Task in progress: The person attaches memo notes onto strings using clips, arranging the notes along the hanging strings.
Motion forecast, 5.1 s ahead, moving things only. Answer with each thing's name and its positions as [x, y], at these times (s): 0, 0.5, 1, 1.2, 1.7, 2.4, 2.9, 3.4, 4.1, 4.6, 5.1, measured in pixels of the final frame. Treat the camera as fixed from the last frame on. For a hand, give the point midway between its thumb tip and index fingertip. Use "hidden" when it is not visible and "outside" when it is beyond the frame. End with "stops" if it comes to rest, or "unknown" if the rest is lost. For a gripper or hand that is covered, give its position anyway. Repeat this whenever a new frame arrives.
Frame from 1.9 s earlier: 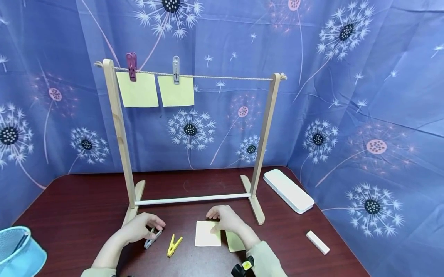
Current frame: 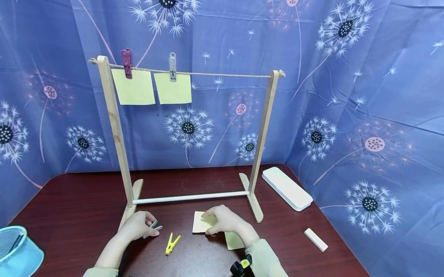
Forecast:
grey clothespin: [155, 227] [155, 228] [155, 227] [155, 227] [155, 226] [156, 225] [158, 220] [164, 210] [179, 187] [188, 163] [195, 144]
yellow memo note: [204, 222] [204, 216] [205, 212] [206, 213] [206, 212] [206, 212] [205, 211] [206, 210] [212, 199] [215, 184] [216, 164]
left hand: [159, 228] [158, 228] [158, 228] [158, 228] [159, 229] [160, 228] [163, 223] [171, 211] [185, 187] [195, 162] [201, 143]
right hand: [207, 225] [208, 220] [209, 213] [210, 210] [210, 210] [210, 211] [210, 210] [210, 208] [218, 197] [221, 182] [224, 164]

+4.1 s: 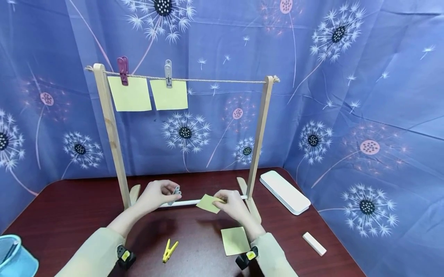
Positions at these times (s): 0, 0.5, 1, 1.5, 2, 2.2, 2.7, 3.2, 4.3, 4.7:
grey clothespin: [176, 192] [185, 168] [192, 149] [203, 124] [210, 94] [211, 82] [209, 64] [210, 66] [208, 75] [209, 81]
yellow memo note: [210, 203] [213, 188] [213, 169] [209, 145] [209, 123] [209, 116] [209, 105] [208, 101] stops
left hand: [182, 192] [192, 166] [197, 148] [208, 125] [215, 95] [216, 80] [216, 60] [217, 59] [215, 62] [216, 67]
right hand: [215, 202] [219, 186] [221, 168] [216, 144] [217, 122] [217, 115] [216, 105] [216, 101] stops

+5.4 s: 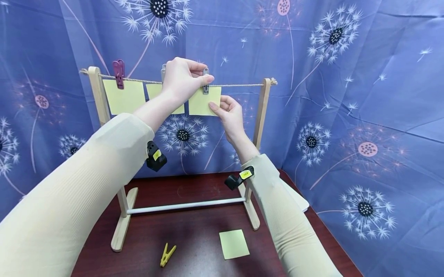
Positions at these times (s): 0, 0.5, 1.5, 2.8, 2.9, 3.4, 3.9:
left hand: [213, 71] [213, 72] [218, 84] [184, 224] [182, 231] [177, 243] [174, 246]
right hand: [213, 101] [213, 106] [217, 131] [215, 211] [215, 215] [222, 226] [224, 231]

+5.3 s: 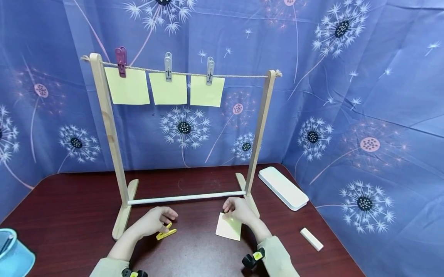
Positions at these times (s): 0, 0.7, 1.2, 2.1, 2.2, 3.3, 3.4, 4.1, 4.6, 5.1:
yellow clothespin: [166, 232] [166, 232] [167, 231] [167, 230] [167, 231] [168, 229] [169, 229] [171, 228] [174, 223] [184, 211]
left hand: [174, 225] [173, 232] [172, 233] [172, 232] [172, 232] [174, 232] [174, 232] [178, 230] [182, 223] [193, 210]
right hand: [226, 214] [225, 222] [224, 225] [225, 218] [225, 217] [230, 218] stops

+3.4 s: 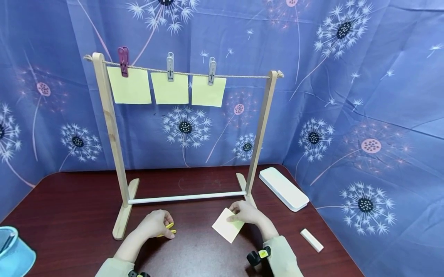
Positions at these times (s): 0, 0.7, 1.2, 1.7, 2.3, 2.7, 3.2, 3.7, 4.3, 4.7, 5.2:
yellow clothespin: [169, 229] [171, 227] [175, 223] [185, 211] [198, 188] [207, 169] [220, 143] [229, 125] [241, 96] [252, 69] [251, 64]
yellow memo note: [228, 225] [230, 225] [230, 226] [231, 225] [232, 216] [233, 191] [237, 156] [239, 128] [240, 110] [240, 104] [242, 102]
left hand: [174, 232] [178, 229] [182, 223] [193, 210] [205, 187] [215, 168] [227, 142] [235, 122] [247, 93] [259, 65] [258, 57]
right hand: [231, 218] [233, 218] [233, 219] [233, 217] [236, 208] [239, 183] [245, 150] [249, 123] [251, 104] [251, 99] [252, 96]

